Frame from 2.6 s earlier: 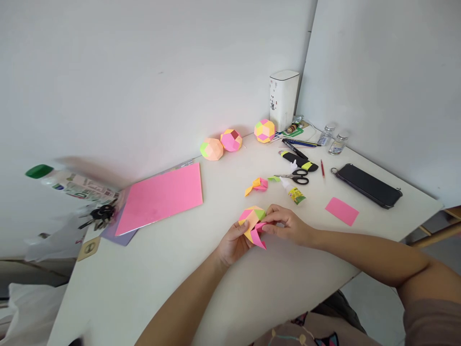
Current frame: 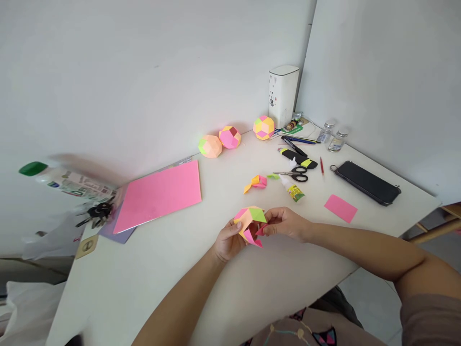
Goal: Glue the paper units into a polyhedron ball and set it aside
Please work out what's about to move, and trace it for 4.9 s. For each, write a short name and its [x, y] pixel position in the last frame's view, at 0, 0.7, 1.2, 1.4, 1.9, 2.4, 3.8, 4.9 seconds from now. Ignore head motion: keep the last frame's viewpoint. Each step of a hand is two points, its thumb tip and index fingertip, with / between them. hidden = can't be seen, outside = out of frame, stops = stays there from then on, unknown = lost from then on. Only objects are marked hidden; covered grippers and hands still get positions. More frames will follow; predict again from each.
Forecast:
partly assembled multicolored paper ball: [249, 222] [251, 222] [249, 219] [250, 219] [250, 219] [250, 219] [251, 218] [264, 222]
folded pink paper unit: [259, 231] [258, 224] [257, 222] [257, 222] [257, 222] [257, 222] [264, 222] [270, 213]
left hand: [243, 222]/[256, 222] [247, 220]/[259, 217] [245, 217]/[259, 214] [245, 218]/[259, 212] [245, 219]/[258, 214] [247, 219]/[258, 214] [256, 227]/[263, 222] [245, 216]/[245, 198]
right hand: [263, 232]/[263, 227] [263, 224]/[262, 222] [262, 223]/[257, 222] [262, 222]/[257, 222] [262, 222]/[257, 223] [263, 222]/[258, 223] [259, 224]/[264, 226] [267, 216]/[269, 221]

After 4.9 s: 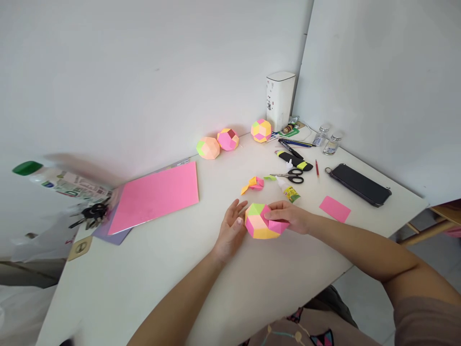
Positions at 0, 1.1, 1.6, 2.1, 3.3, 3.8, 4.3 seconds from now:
partly assembled multicolored paper ball: [261, 222] [254, 237] stops
folded pink paper unit: [266, 213] [251, 224] stops
left hand: [242, 216]/[242, 199] [252, 223]/[246, 226] stops
right hand: [263, 216]/[266, 221] [260, 226]/[265, 226] stops

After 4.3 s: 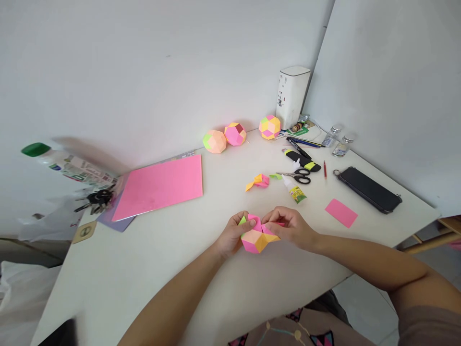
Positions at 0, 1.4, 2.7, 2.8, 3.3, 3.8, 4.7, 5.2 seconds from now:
partly assembled multicolored paper ball: [257, 235] [257, 237] [258, 245] [259, 245] [260, 238] [258, 235] stops
folded pink paper unit: [254, 222] [255, 223] [257, 231] [257, 231] hidden hidden hidden hidden
left hand: [256, 220]/[248, 226] [258, 224]/[247, 228] [262, 233]/[257, 237] [263, 236]/[258, 239] [250, 215]/[258, 230] [253, 223]/[252, 220] [256, 222]/[254, 225] [257, 220]/[253, 226]
right hand: [267, 225]/[272, 227] [266, 228]/[271, 230] [264, 243]/[269, 239] [264, 243]/[269, 240] [265, 235]/[267, 236] [265, 233]/[269, 231] [266, 228]/[272, 227] [289, 188]/[297, 176]

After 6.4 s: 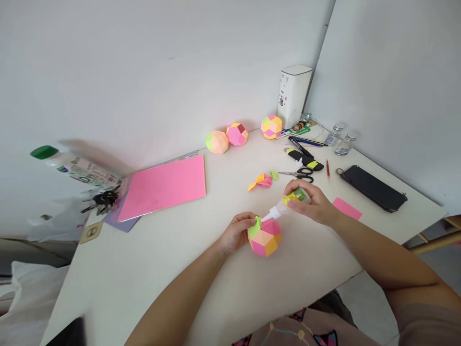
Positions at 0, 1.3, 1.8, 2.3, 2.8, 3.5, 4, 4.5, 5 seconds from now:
left hand: [257, 221]/[255, 225] [262, 227]/[260, 233] [262, 226]/[259, 231] [262, 226]/[261, 230] [262, 225]/[261, 229] [262, 226]/[261, 230] stops
right hand: [286, 201]/[287, 195] [284, 220]/[281, 204] [282, 222]/[280, 206] [282, 221]/[280, 205] [279, 230]/[274, 213] [282, 223]/[275, 211] [283, 223]/[273, 211] [281, 227]/[270, 213] [278, 227]/[268, 212]

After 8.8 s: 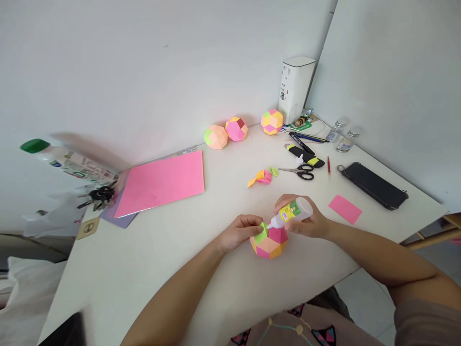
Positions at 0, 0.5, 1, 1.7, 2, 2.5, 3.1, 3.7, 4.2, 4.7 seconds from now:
small glue bottle with yellow-green label: [290, 211] [287, 211] [285, 210] [289, 206] [289, 206] [289, 207] [287, 208] [290, 203] stops
right hand: [283, 229]/[277, 215] [282, 227]/[276, 218] [278, 227]/[275, 218] [283, 220]/[278, 212] [283, 219]/[278, 212] [284, 220]/[277, 212] [283, 220]/[276, 214] [284, 211]/[278, 209] [288, 209]/[282, 207] [288, 210]/[279, 210]

